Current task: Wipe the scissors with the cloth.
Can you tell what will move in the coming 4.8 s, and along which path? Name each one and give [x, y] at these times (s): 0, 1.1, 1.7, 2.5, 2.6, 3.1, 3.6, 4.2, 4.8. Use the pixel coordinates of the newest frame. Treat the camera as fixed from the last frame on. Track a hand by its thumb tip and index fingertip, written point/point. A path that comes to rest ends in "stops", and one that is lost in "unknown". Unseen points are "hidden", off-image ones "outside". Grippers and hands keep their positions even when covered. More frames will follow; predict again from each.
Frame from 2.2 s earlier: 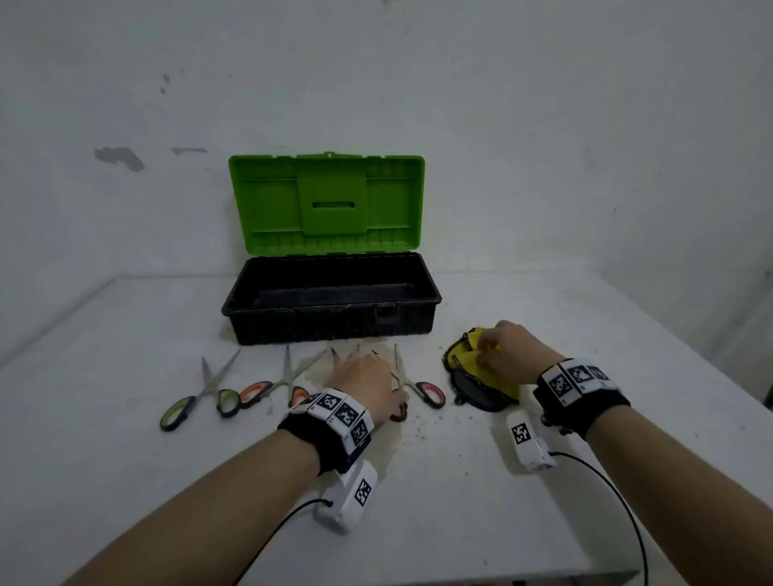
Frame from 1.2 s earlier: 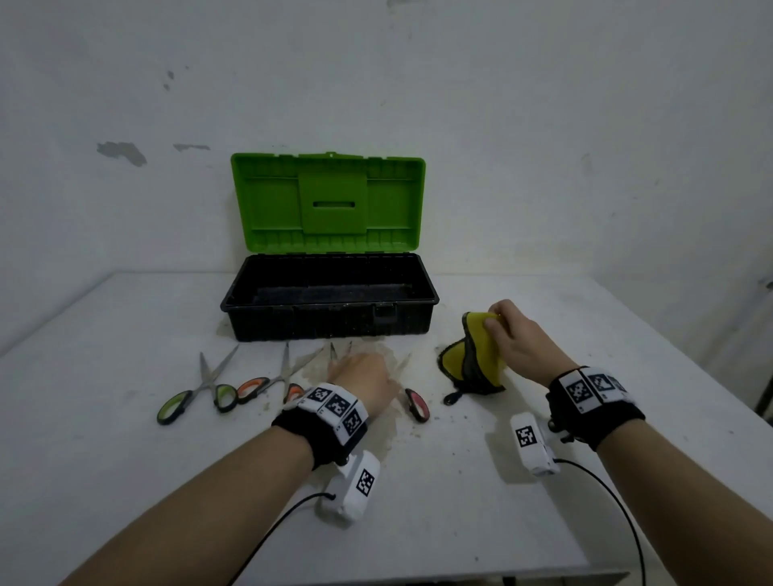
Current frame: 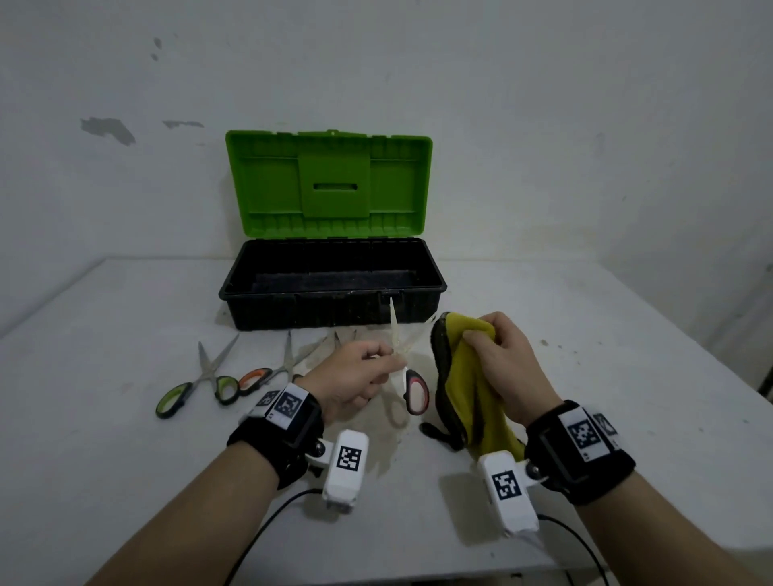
red and black handled scissors: [397, 353] [413, 355] [417, 354] [417, 344] [416, 344] [410, 331] [407, 321] [405, 323] [409, 337]
yellow cloth with black trim: [467, 389] [461, 426] [462, 426] [465, 413] [469, 397] [460, 398] [428, 402] [443, 403] [445, 400]
left hand: [402, 359]/[396, 365] [412, 348]/[409, 362] [414, 352]/[409, 366] [417, 345]/[409, 362] [416, 346]/[410, 363] [411, 336]/[403, 354] [409, 322]/[400, 343] [408, 318]/[399, 339] [411, 336]/[403, 355]
right hand: [470, 332]/[469, 336] [421, 351]/[418, 333] [421, 353]/[417, 341] [432, 341]/[428, 334] [448, 321]/[445, 317] [431, 323]/[428, 317] [410, 316]/[407, 311] [416, 325]/[413, 317] [416, 333]/[414, 329]

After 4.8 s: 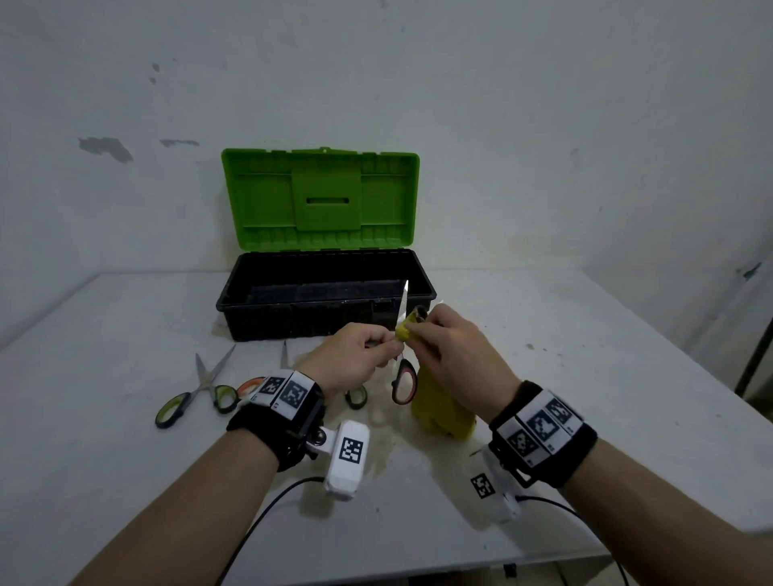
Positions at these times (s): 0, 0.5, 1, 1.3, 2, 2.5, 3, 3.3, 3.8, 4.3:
red and black handled scissors: [401, 342] [401, 344] [393, 321] [377, 333] [391, 336] [407, 336] [407, 339] [402, 338] stops
yellow cloth with black trim: [437, 401] [443, 390] [441, 386] [438, 388] [434, 394] [439, 372] [438, 383] [441, 388] [446, 372] [443, 386]
left hand: [403, 341]/[396, 359] [386, 350]/[391, 344] [382, 309]/[388, 313] [364, 312]/[375, 322] [388, 333]/[391, 326] [403, 328]/[408, 336] [403, 330]/[409, 339] [399, 326]/[405, 336] [399, 328]/[405, 338] [390, 322]/[399, 336]
right hand: [408, 337]/[406, 335] [427, 322]/[425, 326] [425, 319]/[422, 315] [419, 323]/[418, 322] [415, 339]/[409, 329] [442, 309]/[435, 306] [434, 322]/[428, 320] [429, 327]/[423, 323] [441, 305]/[436, 303] [438, 315]/[431, 314]

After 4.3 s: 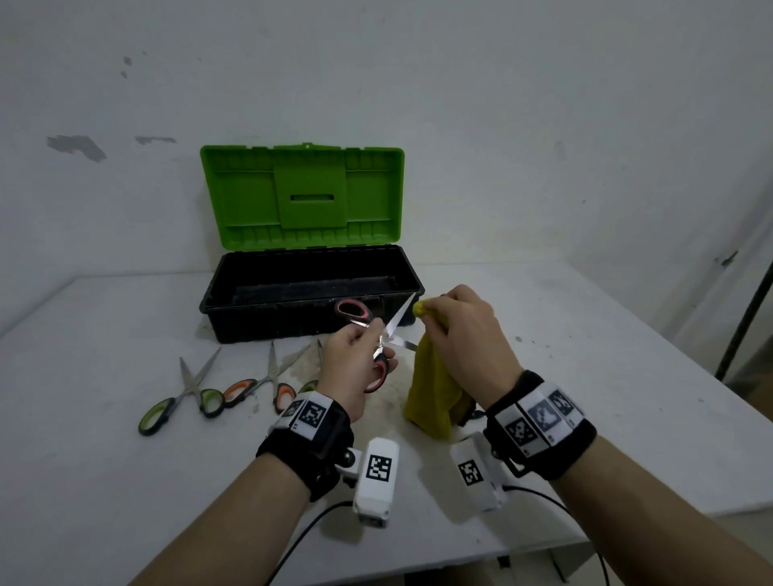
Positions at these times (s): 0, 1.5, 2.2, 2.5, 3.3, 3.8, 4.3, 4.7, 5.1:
red and black handled scissors: [385, 337] [395, 333] [395, 332] [396, 332] [406, 324] [398, 323] [390, 327] stops
yellow cloth with black trim: [432, 382] [431, 397] [428, 398] [428, 397] [428, 395] [440, 384] [434, 382] [430, 384] [428, 384]
left hand: [379, 319]/[388, 333] [391, 351]/[393, 330] [396, 353]/[403, 332] [400, 352]/[401, 327] [405, 347]/[406, 318] [398, 342]/[389, 311] [391, 340]/[389, 323] [398, 340]/[399, 321] [375, 317]/[396, 319]
right hand: [426, 311]/[419, 310] [415, 337]/[413, 342] [409, 333]/[407, 337] [413, 334]/[411, 338] [422, 334]/[415, 335] [435, 316]/[429, 317] [421, 319]/[417, 320] [419, 321]/[414, 322] [410, 332]/[408, 330]

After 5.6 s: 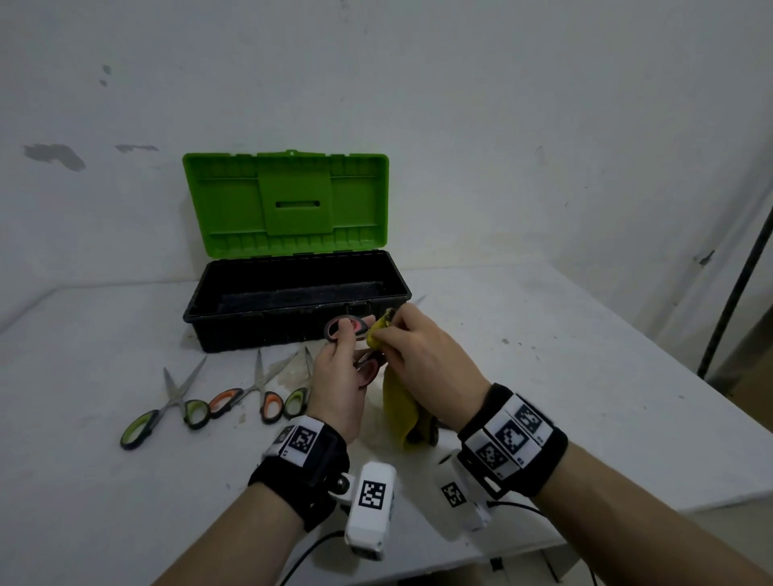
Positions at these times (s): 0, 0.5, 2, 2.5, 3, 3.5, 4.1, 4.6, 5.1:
red and black handled scissors: [368, 344] [375, 342] [369, 335] [385, 337] [388, 342] [379, 333] [366, 339] [371, 337] [367, 329]
yellow cloth with black trim: [402, 396] [405, 391] [392, 401] [418, 400] [420, 395] [407, 398] [392, 409] [397, 405] [442, 387]
left hand: [347, 318]/[376, 317] [344, 322]/[372, 320] [349, 311]/[374, 308] [358, 319]/[382, 318] [361, 324]/[383, 324] [342, 314]/[366, 321] [347, 315]/[367, 322] [367, 332]/[387, 330] [356, 336]/[369, 344]
right hand: [382, 344]/[379, 343] [393, 336]/[388, 336] [384, 336]/[385, 336] [397, 324]/[397, 329] [416, 332]/[402, 330] [405, 347]/[399, 344] [381, 350]/[382, 355] [388, 345]/[386, 344] [444, 323]/[440, 315]

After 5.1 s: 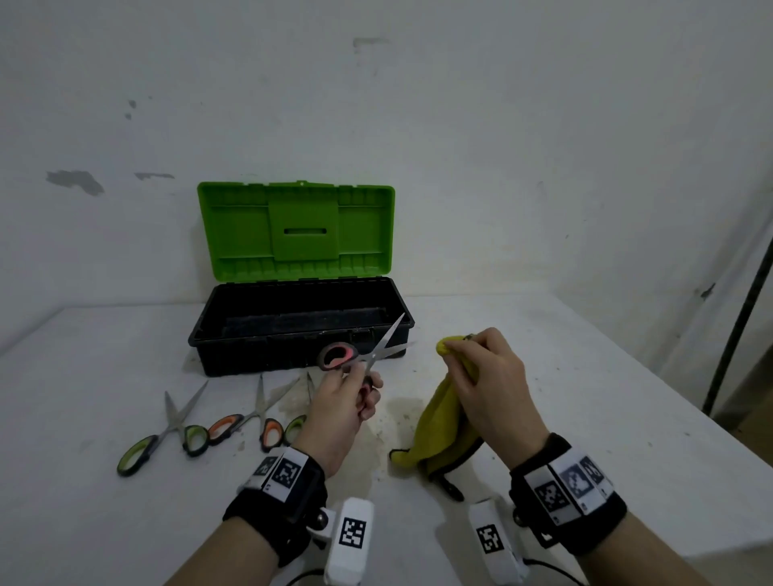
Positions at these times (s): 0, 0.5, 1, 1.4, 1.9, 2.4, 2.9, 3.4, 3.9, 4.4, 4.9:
red and black handled scissors: [371, 358] [377, 366] [381, 390] [389, 389] [397, 386] [394, 384] [392, 385] [394, 387] [394, 388] stops
yellow cloth with black trim: [444, 419] [443, 418] [461, 455] [447, 454] [444, 468] [437, 452] [439, 450] [434, 451] [437, 457] [444, 448] [445, 450]
left hand: [359, 364]/[372, 373] [365, 382]/[374, 374] [387, 399]/[374, 399] [399, 398]/[384, 399] [402, 389]/[388, 399] [400, 388]/[390, 397] [399, 388]/[387, 398] [400, 392]/[387, 399] [401, 392]/[390, 399] [403, 394]/[391, 401] [404, 402]/[389, 407]
right hand: [447, 354]/[444, 346] [462, 348]/[452, 358] [443, 369]/[436, 375] [417, 376]/[416, 371] [414, 400]/[404, 392] [413, 388]/[408, 386] [412, 387]/[404, 385] [409, 396]/[401, 394] [407, 404]/[399, 398] [419, 397]/[407, 387] [424, 390]/[413, 389]

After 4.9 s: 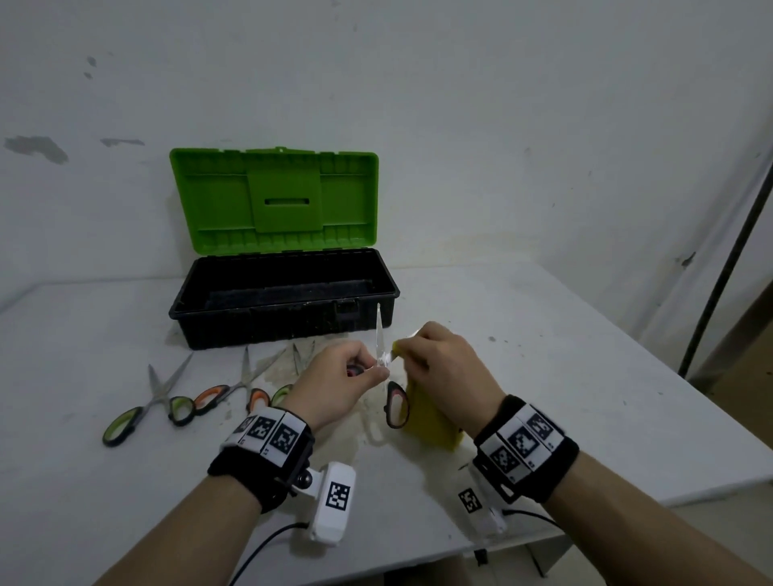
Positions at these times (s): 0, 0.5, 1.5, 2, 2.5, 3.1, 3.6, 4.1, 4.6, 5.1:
red and black handled scissors: [383, 359] [388, 353] [375, 351] [379, 355] [378, 355] [383, 356] [382, 356] [384, 354] [363, 363] [368, 359]
yellow cloth with black trim: [429, 412] [434, 398] [413, 412] [424, 406] [425, 405] [416, 419] [415, 418] [420, 413] [457, 410] [404, 428]
left hand: [388, 368]/[374, 374] [372, 365]/[381, 353] [376, 346]/[377, 340] [375, 348]/[375, 348] [372, 345]/[374, 347] [379, 347]/[382, 350] [379, 345]/[383, 348] [377, 343]/[382, 346] [337, 339]/[352, 347] [344, 334]/[363, 341]
right hand: [408, 356]/[397, 356] [420, 341]/[411, 344] [393, 352]/[389, 355] [404, 338]/[398, 344] [405, 340]/[399, 341] [401, 353]/[399, 359] [401, 347]/[397, 353] [405, 339]/[401, 345] [419, 340]/[423, 339] [386, 363]/[374, 351]

